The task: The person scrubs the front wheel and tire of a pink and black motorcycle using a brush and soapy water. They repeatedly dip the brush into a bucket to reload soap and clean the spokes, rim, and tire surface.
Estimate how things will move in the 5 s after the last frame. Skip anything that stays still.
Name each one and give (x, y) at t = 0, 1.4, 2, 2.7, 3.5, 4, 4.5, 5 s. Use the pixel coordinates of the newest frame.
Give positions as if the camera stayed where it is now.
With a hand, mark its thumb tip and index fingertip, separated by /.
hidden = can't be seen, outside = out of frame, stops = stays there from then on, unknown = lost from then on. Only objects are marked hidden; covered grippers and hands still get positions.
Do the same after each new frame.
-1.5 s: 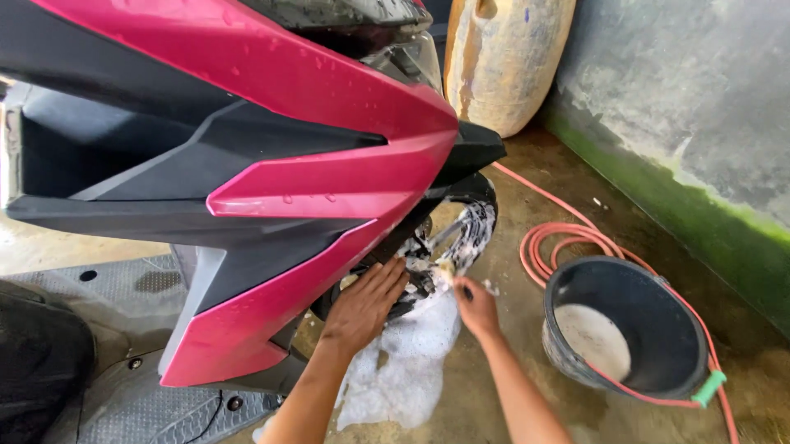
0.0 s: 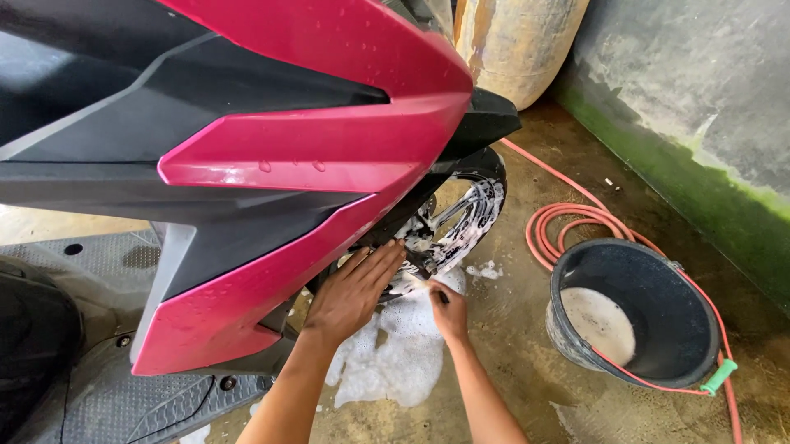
small scrub brush with pale bristles: (430, 286) (447, 259) (432, 268) (415, 285) (403, 293) (397, 295) (404, 288) (422, 292)
left hand: (374, 283)/(401, 252) (401, 285)/(413, 247) (393, 332)/(377, 283) (332, 298)/(283, 260) (334, 311)/(299, 262) stops
right hand: (429, 289)/(425, 282) (456, 266)/(449, 264) (439, 272)/(433, 269) (418, 290)/(410, 280) (412, 304)/(402, 297) (409, 300)/(401, 294) (414, 298)/(407, 291) (422, 297)/(414, 291)

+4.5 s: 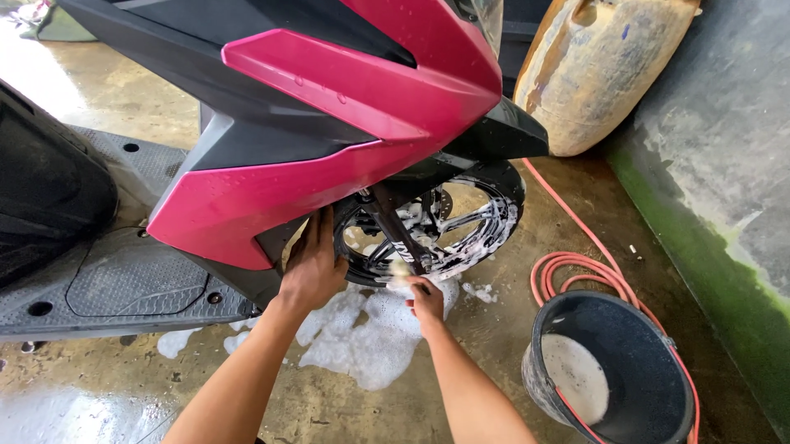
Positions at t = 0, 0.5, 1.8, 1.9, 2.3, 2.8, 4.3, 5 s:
small scrub brush with pale bristles: (407, 276) (422, 283) (425, 284) (408, 278) (424, 283) (423, 280) (393, 278) (405, 278)

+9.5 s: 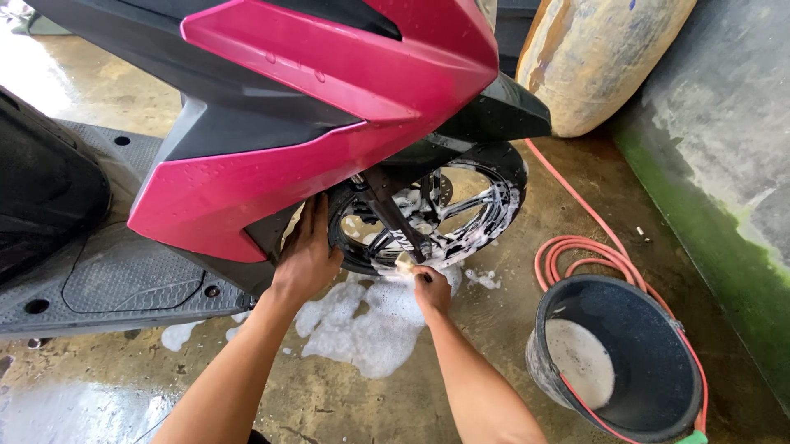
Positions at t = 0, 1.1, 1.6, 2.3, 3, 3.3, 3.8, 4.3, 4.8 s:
small scrub brush with pale bristles: (411, 268) (413, 267) (431, 273) (442, 260) (439, 263) (431, 269) (426, 269) (430, 267) (414, 263)
right hand: (414, 277)/(412, 270) (418, 283)/(410, 275) (433, 282)/(427, 276) (441, 276)/(434, 268) (437, 280)/(429, 273) (430, 282)/(423, 276) (427, 278)/(421, 271) (426, 273)/(422, 266) (421, 274)/(415, 267)

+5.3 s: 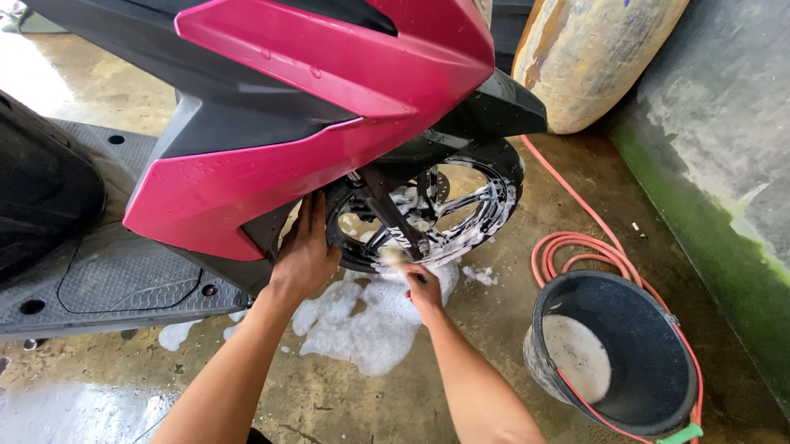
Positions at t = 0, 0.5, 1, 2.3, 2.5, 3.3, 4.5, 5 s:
small scrub brush with pale bristles: (401, 263) (397, 263) (391, 266) (432, 263) (415, 268) (409, 285) (407, 327) (435, 281)
left hand: (331, 252)/(320, 196) (331, 252)/(320, 196) (331, 253)/(319, 198) (330, 253)/(321, 197) (331, 255)/(320, 198) (336, 265)/(320, 212) (360, 310)/(353, 299) (353, 292)/(351, 283)
right hand: (407, 276)/(404, 267) (404, 275)/(403, 270) (398, 273)/(400, 267) (429, 280)/(425, 272) (421, 278)/(416, 272) (407, 278)/(408, 287) (349, 315)/(376, 316) (431, 262)/(432, 288)

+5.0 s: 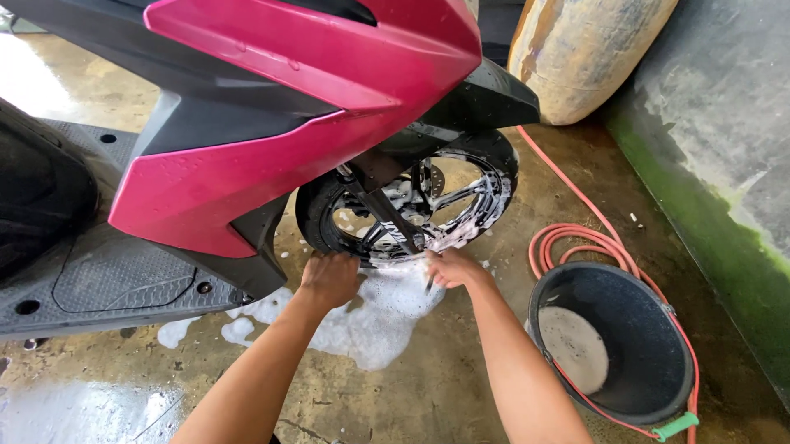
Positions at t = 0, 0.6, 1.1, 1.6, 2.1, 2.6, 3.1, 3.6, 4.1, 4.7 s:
small scrub brush with pale bristles: (432, 268) (420, 290) (432, 288) (455, 278) (424, 278) (426, 271) (446, 252) (423, 259) (408, 259) (405, 258)
left hand: (351, 278)/(348, 270) (357, 302)/(358, 292) (363, 304)/(365, 294) (360, 297)/(364, 290) (359, 303)/(363, 294) (358, 282)/(356, 282) (354, 244)/(363, 218) (341, 245)/(331, 193) (333, 245)/(325, 193) (332, 247)/(326, 192)
right hand: (427, 249)/(430, 274) (412, 316)/(403, 308) (422, 322)/(427, 328) (468, 276)/(469, 277) (436, 286)/(434, 283) (453, 266)/(452, 276) (447, 256)/(449, 248) (432, 267)/(428, 261) (420, 265)/(415, 264) (413, 263)/(413, 262)

